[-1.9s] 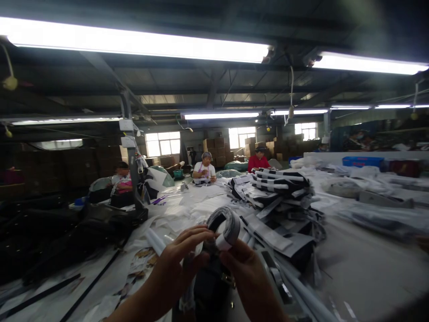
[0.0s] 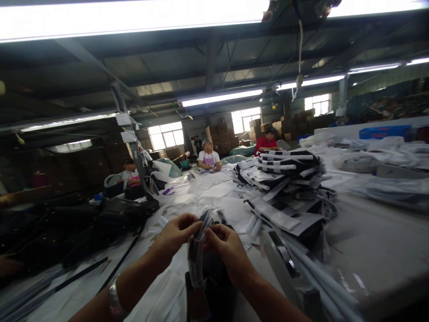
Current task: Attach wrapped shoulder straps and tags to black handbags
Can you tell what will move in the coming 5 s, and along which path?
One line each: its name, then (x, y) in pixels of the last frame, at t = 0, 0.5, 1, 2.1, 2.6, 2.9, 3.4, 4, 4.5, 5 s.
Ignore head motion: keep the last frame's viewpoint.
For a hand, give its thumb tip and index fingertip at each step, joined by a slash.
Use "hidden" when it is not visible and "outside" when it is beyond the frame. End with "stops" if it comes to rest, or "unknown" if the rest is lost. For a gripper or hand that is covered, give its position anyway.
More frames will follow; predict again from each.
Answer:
coiled plastic-wrapped strap: (204, 231) (206, 228) (204, 233) (182, 236) (184, 239) (186, 238) (187, 244) (189, 246) (189, 246) (194, 248)
small brown tag: hidden hidden hidden hidden hidden hidden hidden (212, 253) (202, 247) (193, 241)
left hand: (204, 222)/(201, 225) (206, 226)/(203, 226) (202, 232)/(204, 229) (181, 234)/(179, 232) (181, 238)/(183, 235) (183, 238)/(184, 234) (185, 240)/(188, 236) (186, 241)/(190, 241) (187, 243)/(188, 240) (194, 247)/(196, 239)
right hand: (206, 228)/(204, 232) (207, 225)/(206, 228) (203, 229)/(203, 230) (239, 247)/(241, 242) (249, 260)/(245, 263) (265, 284)/(259, 281) (257, 291)/(259, 285) (224, 258)/(219, 254) (207, 247)/(207, 248) (199, 245)/(193, 240)

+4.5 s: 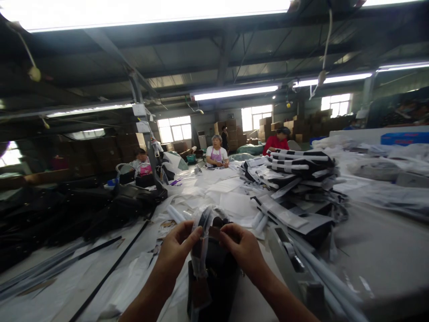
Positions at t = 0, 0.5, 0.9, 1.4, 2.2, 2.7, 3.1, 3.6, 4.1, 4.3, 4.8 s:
coiled plastic-wrapped strap: (204, 229) (209, 231) (212, 231) (210, 232) (211, 229) (212, 229) (214, 229) (217, 227) (211, 235) (207, 236) (212, 236)
small brown tag: (214, 233) (207, 226) (200, 220) (195, 225) hidden hidden hidden hidden hidden hidden hidden
left hand: (203, 226)/(203, 225) (209, 230)/(210, 224) (210, 232)/(210, 230) (208, 232)/(207, 227) (207, 238)/(208, 237) (203, 244)/(206, 231) (206, 256)/(208, 231) (211, 257)/(212, 233) (213, 243)/(211, 238) (208, 243)/(204, 241) (213, 245)/(209, 242)
right hand: (219, 233)/(219, 234) (216, 228)/(208, 224) (212, 231)/(207, 226) (213, 232)/(207, 225) (210, 237)/(209, 230) (205, 239)/(206, 235) (206, 242)/(210, 240) (210, 238)/(210, 235) (214, 245)/(213, 240) (275, 245)/(274, 240) (307, 258)/(306, 265)

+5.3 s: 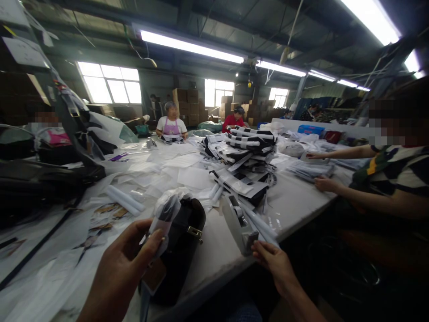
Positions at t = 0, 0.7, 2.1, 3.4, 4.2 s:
left hand: (164, 230)/(160, 224) (171, 237)/(169, 230) (156, 222)/(164, 219) (159, 235)/(168, 217) (169, 234)/(165, 221)
right hand: (255, 244)/(254, 244) (165, 233)/(174, 245) (206, 217)/(203, 215) (162, 231)/(167, 225) (254, 227)/(254, 227)

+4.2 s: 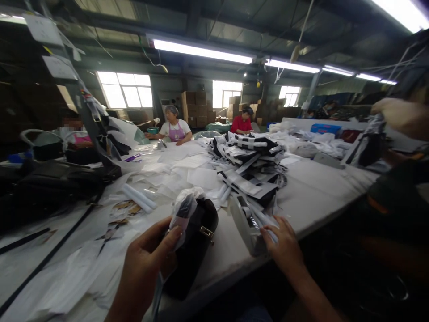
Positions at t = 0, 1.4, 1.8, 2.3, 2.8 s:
left hand: (181, 228)/(177, 216) (187, 227)/(188, 220) (185, 231)/(187, 220) (182, 226)/(190, 219) (180, 218)/(172, 197)
right hand: (262, 227)/(263, 228) (192, 238)/(192, 245) (180, 225)/(193, 240) (185, 223)/(196, 236) (185, 211)/(190, 192)

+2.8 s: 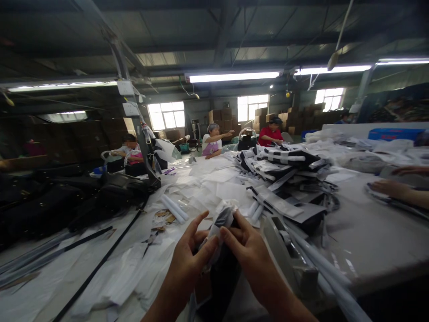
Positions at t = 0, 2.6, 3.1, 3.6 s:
black handbag with gold clasp: hidden (125, 189) (117, 177) (174, 198)
left hand: (219, 234)/(208, 212) (147, 200)/(145, 197) (114, 144)/(111, 143) (132, 137)/(140, 146)

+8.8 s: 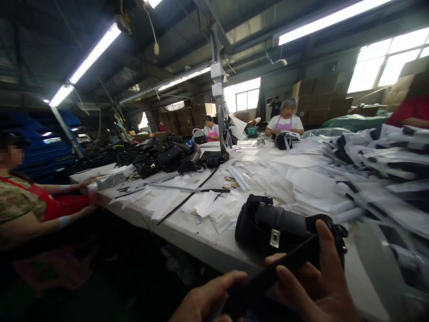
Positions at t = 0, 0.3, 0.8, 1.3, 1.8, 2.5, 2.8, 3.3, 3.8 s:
black handbag with gold clasp: (288, 233) (288, 233) (288, 233) (324, 245) (316, 244) (306, 246) (306, 246) (313, 248) (320, 251)
long black strap in plastic sleeve: (258, 282) (284, 266) (332, 250) (346, 220) (336, 220) (336, 225) (331, 224) (343, 226) (347, 223)
left hand: (240, 304)/(252, 283) (281, 271)/(288, 283) (336, 251)/(338, 258) (355, 220)/(352, 223) (343, 221)/(342, 221) (343, 231)/(340, 231) (339, 231)/(341, 234) (357, 229)/(352, 233) (360, 233)/(369, 232)
right hand: (283, 260)/(314, 230) (291, 262)/(330, 237) (350, 253)/(344, 243) (367, 230)/(362, 217) (347, 234)/(341, 222) (338, 236)/(337, 223) (337, 237)/(336, 224) (347, 239)/(345, 225) (363, 232)/(351, 232)

